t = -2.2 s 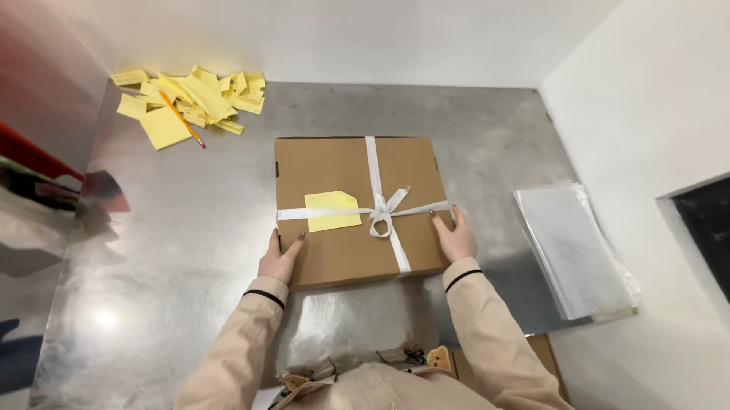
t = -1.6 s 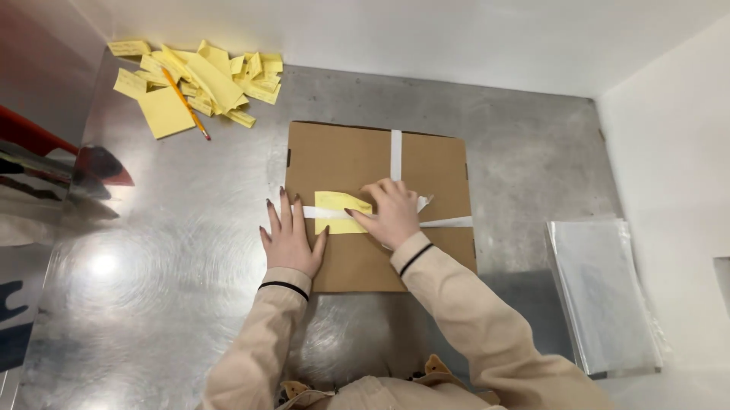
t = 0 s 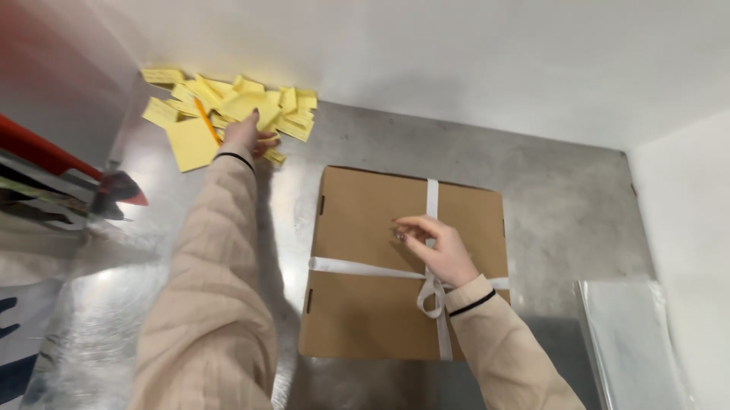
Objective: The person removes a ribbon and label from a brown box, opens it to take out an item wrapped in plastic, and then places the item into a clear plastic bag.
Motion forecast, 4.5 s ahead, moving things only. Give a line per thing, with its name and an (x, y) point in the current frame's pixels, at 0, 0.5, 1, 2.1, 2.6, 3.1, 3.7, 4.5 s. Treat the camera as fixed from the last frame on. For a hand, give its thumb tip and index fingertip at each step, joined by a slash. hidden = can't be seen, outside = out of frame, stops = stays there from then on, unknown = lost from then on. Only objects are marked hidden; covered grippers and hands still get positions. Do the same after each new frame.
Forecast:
white ribbon: (433, 277) (450, 294) (466, 313) (485, 327) (511, 345) (477, 318) (473, 316) (479, 320)
yellow paper label: (251, 109) (263, 124) stops
left hand: (254, 110)/(248, 126) (353, 243)/(350, 238) (426, 297)/(427, 296) (372, 272)/(371, 283) (439, 259)/(438, 263) (434, 278)/(418, 263) (426, 288)/(422, 287) (440, 305)/(445, 294)
right hand: (402, 238)/(396, 221) (475, 268)/(473, 261) (448, 273)/(451, 265) (459, 246)/(458, 243) (462, 288)/(453, 261) (449, 302)/(457, 296) (455, 305)/(463, 304) (462, 302)/(461, 302)

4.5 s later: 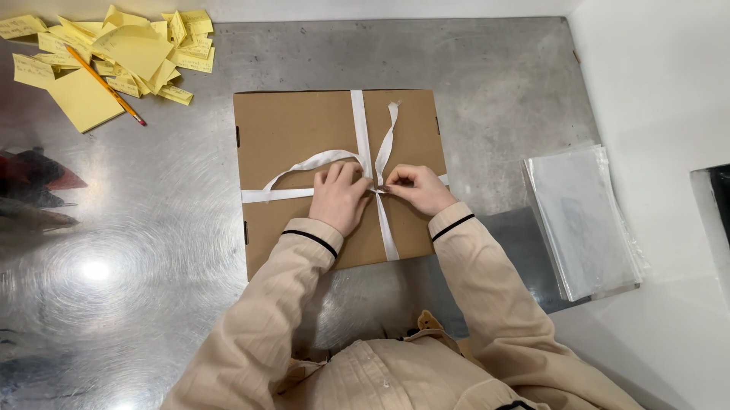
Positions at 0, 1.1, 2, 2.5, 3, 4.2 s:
left hand: (367, 198)/(368, 185) (377, 200)/(373, 195) (368, 206)/(363, 193) (377, 209)/(372, 196) (377, 206)/(379, 196) (344, 182)/(346, 181)

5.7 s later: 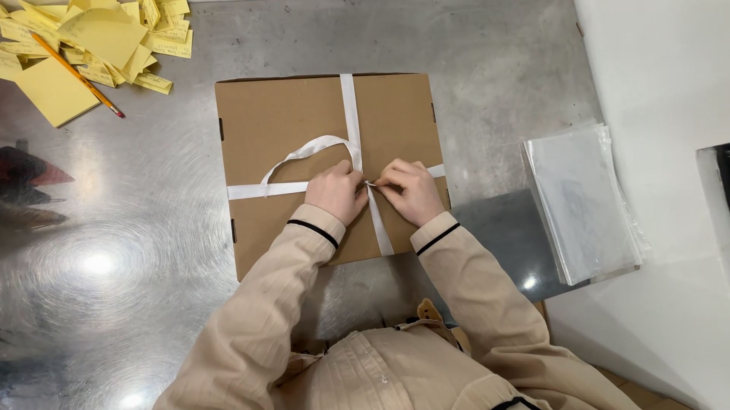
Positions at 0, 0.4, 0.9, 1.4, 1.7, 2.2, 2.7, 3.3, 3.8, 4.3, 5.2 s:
white ribbon: (367, 183) (369, 183) (355, 179) (350, 187) (347, 188) (346, 190) (331, 157) outside (301, 26) (340, 66) (405, 73)
left hand: (363, 192)/(358, 183) (363, 189)/(363, 186) (350, 182)/(350, 176) (338, 199)/(342, 195) (352, 238)/(349, 242) (325, 200)/(316, 192) (237, 175)/(234, 189) outside/(182, 102) (315, 39)/(360, 49) (359, 60)/(358, 108) (396, 78)/(374, 114)
right hand: (380, 185)/(380, 188) (380, 186)/(381, 189) (378, 184)/(379, 187) (372, 189)/(372, 184) (365, 192)/(365, 186) (370, 199)/(370, 194) (437, 143)/(435, 148) (378, 18)/(377, 46) outside (405, 87)/(371, 16) (327, 131)/(319, 110)

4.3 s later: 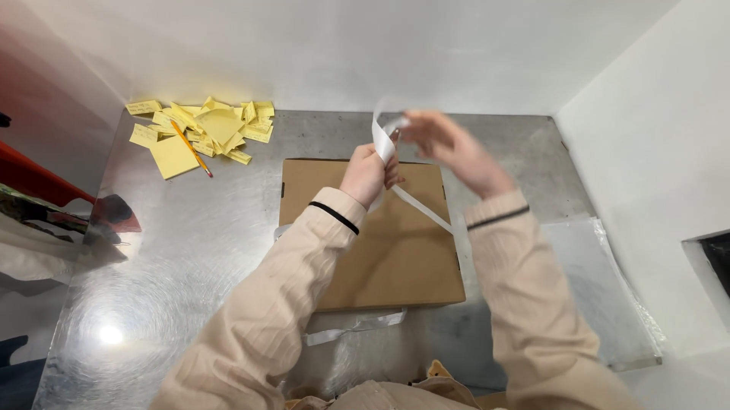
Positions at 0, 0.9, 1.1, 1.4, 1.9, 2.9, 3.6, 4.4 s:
white ribbon: (384, 142) (425, 152) (402, 142) (429, 111) (442, 143) (388, 147) (374, 192) (319, 181)
left hand: (396, 140)/(393, 168) (419, 151)/(403, 172) (397, 153)/(399, 141) (394, 231)/(400, 177) (404, 204)/(408, 211) (260, 140)/(223, 162) (245, 169)/(218, 203) (285, 171)/(280, 205)
right hand: (424, 150)/(407, 114) (368, 187)/(363, 175) (380, 163)/(391, 203) (402, 83)/(414, 158) (524, 34)/(507, 106) (613, 96)/(581, 143) (507, 156)/(497, 167) (329, 189)/(326, 202)

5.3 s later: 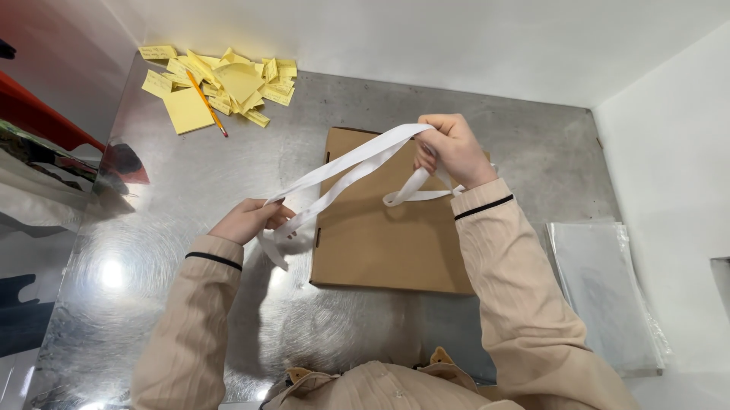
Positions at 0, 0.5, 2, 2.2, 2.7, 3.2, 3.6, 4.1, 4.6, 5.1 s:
white ribbon: (371, 153) (380, 149) (401, 140) (391, 144) (414, 167) (382, 181) (372, 203) (371, 204) (352, 216) (205, 169)
left hand: (287, 204)/(294, 217) (318, 209)/(309, 160) (388, 137)/(379, 152) (400, 128)/(391, 146) (436, 141)/(434, 151) (346, 177)/(346, 178) (386, 235)/(370, 155) (401, 248)/(394, 216) (369, 240)/(369, 228) (220, 192)/(210, 183)
right hand: (416, 138)/(430, 152) (417, 131)/(428, 147) (476, 169)/(475, 172) (434, 193)/(432, 194) (385, 224)/(382, 166) (410, 197)/(413, 202) (384, 214)/(375, 204) (370, 206)/(363, 195) (358, 200)/(353, 194) (320, 197)/(315, 184)

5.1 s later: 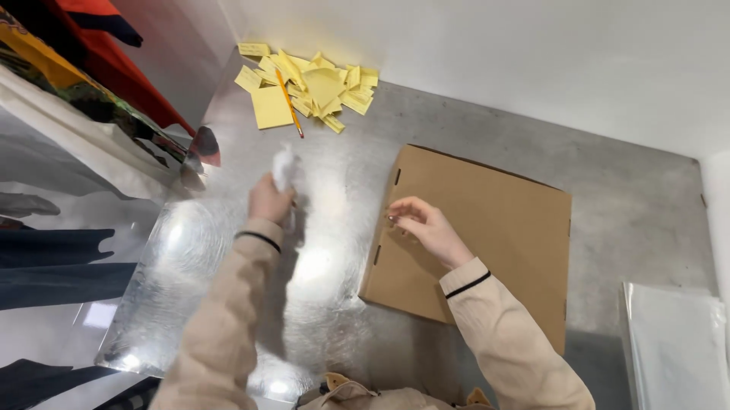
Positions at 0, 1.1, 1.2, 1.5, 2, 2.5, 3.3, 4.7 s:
brown cardboard box: (473, 245) (473, 245) (473, 245) (472, 241) (517, 178) (486, 218) (456, 216) (472, 234)
white ribbon: (283, 169) (242, 153) stops
left hand: (293, 193)/(284, 182) (344, 190)/(321, 167) (378, 198)/(362, 185) (415, 173)/(387, 176) (403, 110)/(387, 116) (356, 199)/(355, 177) (380, 264)/(361, 252) (388, 294)/(356, 310)
right hand: (395, 221)/(391, 206) (581, 222)/(586, 217) (583, 225)/(594, 227) (582, 200)/(574, 216) (714, 180)/(655, 158) (664, 268)/(626, 239) (553, 292)/(539, 294) (595, 321)/(577, 326)

